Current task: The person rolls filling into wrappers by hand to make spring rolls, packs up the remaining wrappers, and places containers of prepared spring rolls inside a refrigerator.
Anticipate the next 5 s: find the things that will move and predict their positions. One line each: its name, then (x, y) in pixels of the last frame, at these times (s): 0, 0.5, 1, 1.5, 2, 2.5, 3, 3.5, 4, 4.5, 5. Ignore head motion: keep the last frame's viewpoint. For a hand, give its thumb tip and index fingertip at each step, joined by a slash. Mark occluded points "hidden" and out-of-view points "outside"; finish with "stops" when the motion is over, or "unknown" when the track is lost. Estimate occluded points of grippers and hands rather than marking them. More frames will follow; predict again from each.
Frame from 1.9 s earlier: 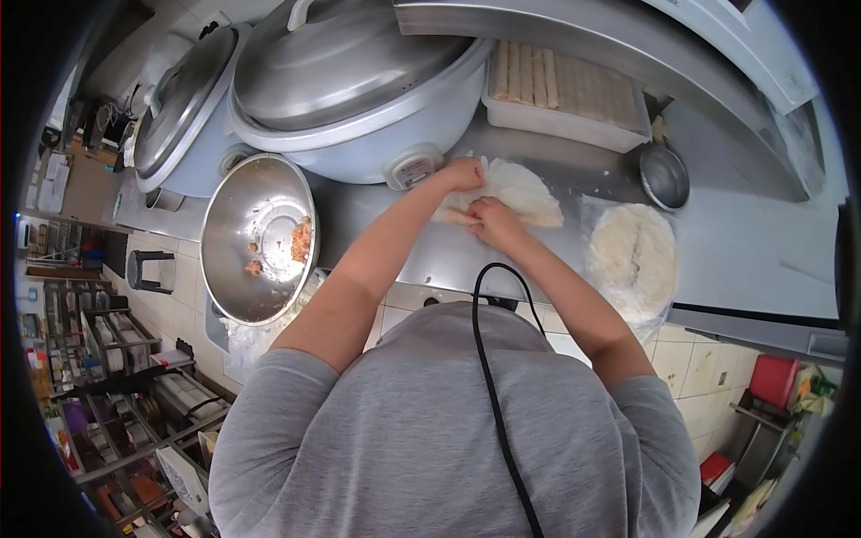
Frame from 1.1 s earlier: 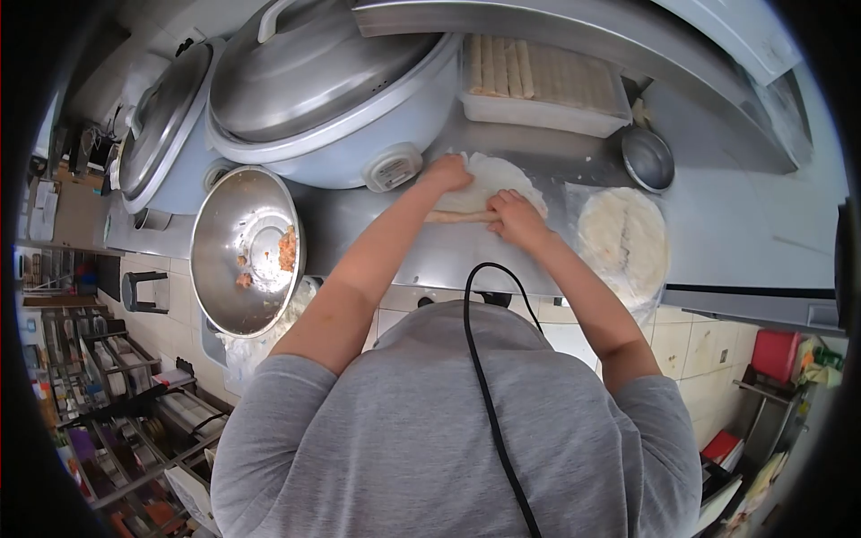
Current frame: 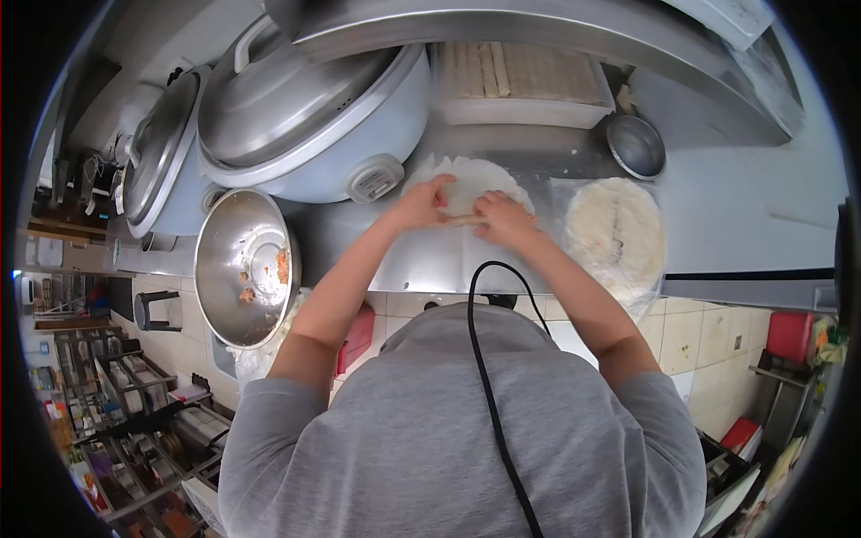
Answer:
hand-rolled spring roll: (468, 217) (460, 224) (466, 216) (463, 217) (463, 216) (461, 218) (465, 220) (458, 217) (462, 210) (459, 194) (487, 231)
left hand: (451, 222)/(457, 187) (431, 242)/(440, 208) (422, 218)/(418, 216) (450, 232)/(448, 221) (449, 251)/(450, 225) (418, 237)/(414, 210) (440, 240)/(439, 220) (433, 251)/(437, 225) (418, 225)/(416, 203) (441, 205)/(441, 184) (463, 243)/(467, 225)
right hand: (481, 229)/(482, 213) (478, 235)/(479, 219) (515, 213)/(520, 209) (474, 226)/(470, 214) (491, 232)/(479, 220) (510, 223)/(508, 200) (479, 163)/(480, 164) (495, 221)/(486, 206) (505, 216)/(501, 194) (488, 202)/(480, 190) (583, 169)/(602, 148)

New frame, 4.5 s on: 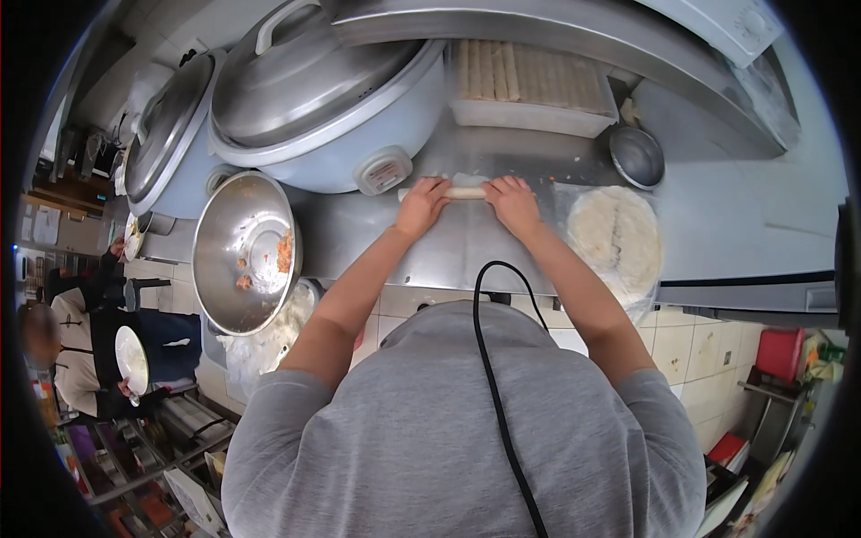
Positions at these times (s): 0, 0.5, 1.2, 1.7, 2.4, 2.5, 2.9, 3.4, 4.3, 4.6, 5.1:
hand-rolled spring roll: (465, 192) (491, 229) (476, 232) (466, 232) (486, 235) (488, 235) (482, 221) (482, 212) (503, 204) (477, 187) (455, 195)
left hand: (448, 201)/(448, 181) (467, 240)/(472, 222) (451, 239)/(451, 224) (451, 239)/(448, 226) (449, 241)/(449, 226) (450, 242)/(453, 223) (459, 236)/(464, 211) (459, 219)/(470, 203) (520, 222)/(520, 207) (506, 190)/(511, 180) (497, 199)/(487, 207)
right hand: (493, 201)/(486, 190) (587, 173)/(606, 155) (487, 254)/(472, 223) (472, 253)/(442, 218) (543, 260)/(524, 225) (542, 258)/(530, 228) (507, 234)/(501, 219) (505, 223)/(499, 208) (509, 210)/(505, 189) (480, 184)/(483, 176) (471, 249)/(476, 191)

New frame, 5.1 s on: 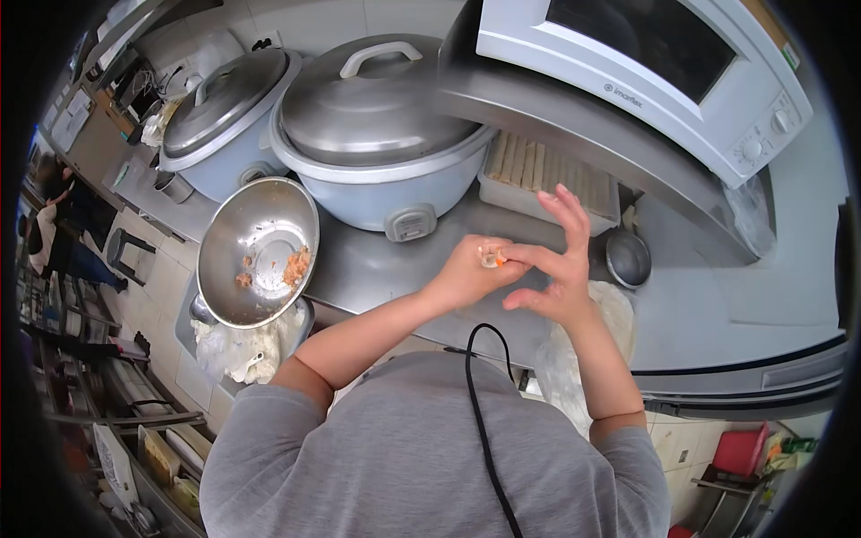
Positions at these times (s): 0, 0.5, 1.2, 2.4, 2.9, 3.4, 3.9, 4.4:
hand-rolled spring roll: (491, 257) (498, 259) (485, 261) (490, 243) (485, 250) (481, 245) (496, 280) (497, 259)
left hand: (520, 268)/(510, 272) (520, 278)/(507, 277) (519, 289)/(488, 287) (372, 171)/(404, 178) (504, 262)/(505, 255) (502, 248)/(499, 256) (501, 226)/(494, 250) (437, 241)/(439, 239)
right hand: (496, 300)/(511, 257) (501, 320)/(512, 265) (522, 346)/(496, 257) (541, 266)/(539, 237) (487, 246)/(488, 237) (488, 279)/(503, 238) (532, 237)/(536, 224) (502, 282)/(508, 254)

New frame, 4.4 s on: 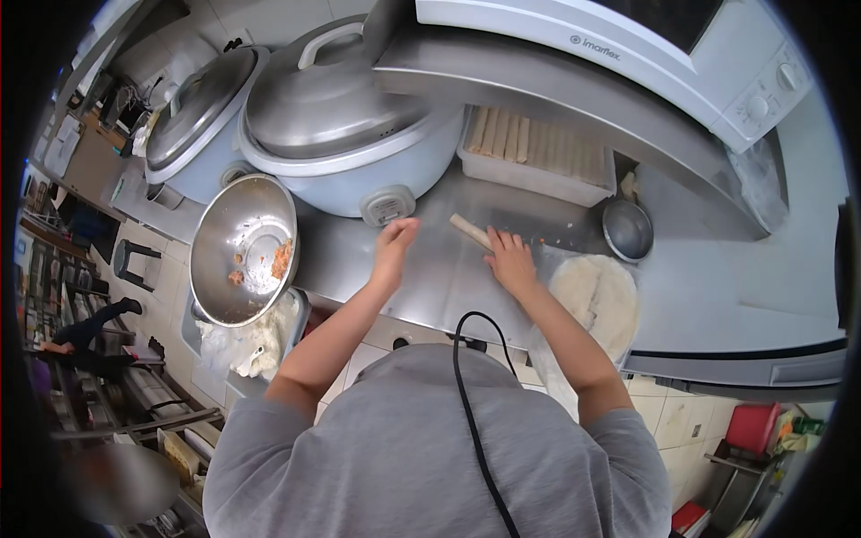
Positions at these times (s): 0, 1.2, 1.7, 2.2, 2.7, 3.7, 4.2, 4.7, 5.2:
hand-rolled spring roll: (482, 237) (530, 148) hidden hidden hidden hidden hidden hidden (533, 137)
thin round wrapper: hidden hidden hidden hidden hidden hidden hidden (596, 295) (697, 277)
left hand: (412, 224)/(415, 222) (166, 101)/(164, 95) (177, 82)/(178, 78) (182, 84)/(181, 82) (184, 58)/(183, 50) (585, 313)/(602, 291) (579, 305)/(584, 300) (557, 281)/(566, 259) (560, 298)/(580, 278)
right hand: (489, 261)/(493, 230) (534, 142)/(547, 137) (587, 223)/(594, 218) (593, 260)/(604, 252) (575, 305)/(583, 298) (570, 306)/(570, 301) (568, 297)/(570, 286) (627, 302)/(629, 302) (738, 288)/(746, 282)

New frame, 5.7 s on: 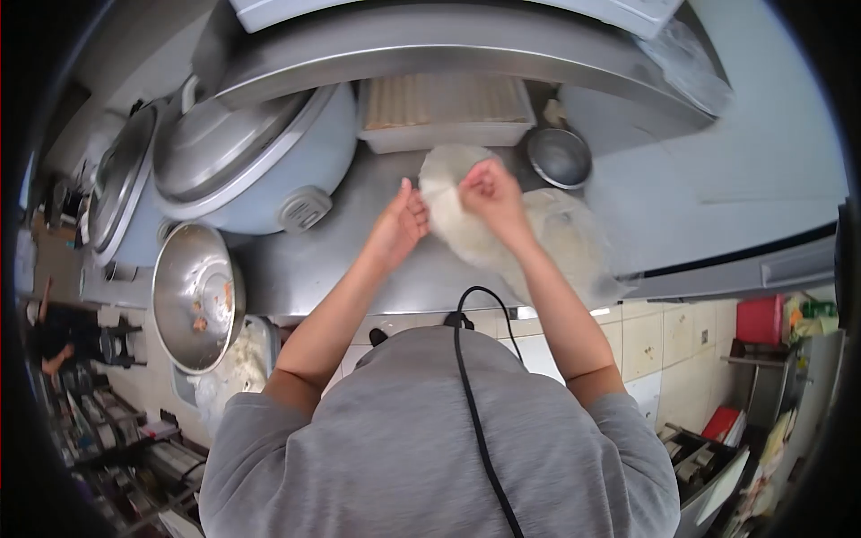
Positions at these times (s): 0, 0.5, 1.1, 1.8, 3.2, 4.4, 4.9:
thin round wrapper: (464, 204) (445, 213) (404, 233) (357, 197) (386, 242) stops
thin round wrapper: (471, 213) (445, 222) (519, 240) (481, 242) hidden hidden hidden
portion of orange filling: (227, 297) (227, 297) (227, 297) (227, 297) (228, 299) (256, 323) (227, 292)
left hand: (415, 188)/(435, 188) (386, 230)/(394, 225) (339, 240)/(341, 233) (315, 194)/(312, 174) (170, 362)/(161, 362) (176, 358)/(169, 349) (177, 357)/(169, 350)
right hand: (461, 191)/(469, 180) (395, 236)/(401, 229) (582, 244)/(584, 242) (480, 252)/(487, 233) (213, 294)/(210, 292) (245, 322)/(244, 320) (218, 308)/(222, 307)

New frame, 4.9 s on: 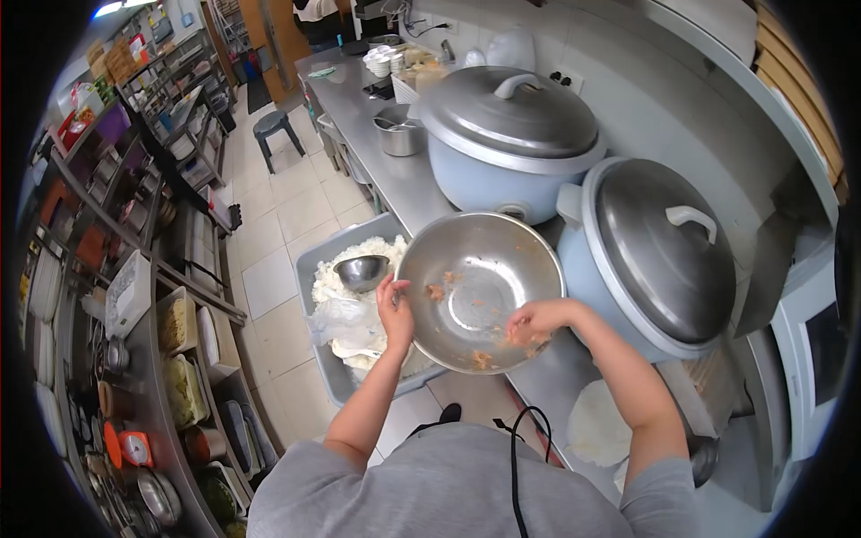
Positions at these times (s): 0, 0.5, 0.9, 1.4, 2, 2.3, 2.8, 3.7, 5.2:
portion of orange filling: (522, 336) (637, 411) (617, 425) (606, 421) (603, 419) (598, 416) (593, 408) (607, 428) (604, 419)
left hand: (404, 298)/(407, 285) (563, 342)/(571, 335) (617, 420)/(626, 414) (604, 426)/(621, 413) (598, 421)/(609, 415) (596, 417)/(605, 412) (595, 411)/(601, 406) (611, 428)/(616, 424) (608, 424)/(611, 420)
right hand: (522, 351)/(516, 347) (640, 409)/(639, 405) (630, 432)/(632, 424) (607, 431)/(618, 419) (607, 431)/(616, 421) (600, 425)/(604, 416) (593, 415)/(601, 406) (607, 432)/(616, 425) (600, 427)/(610, 419)

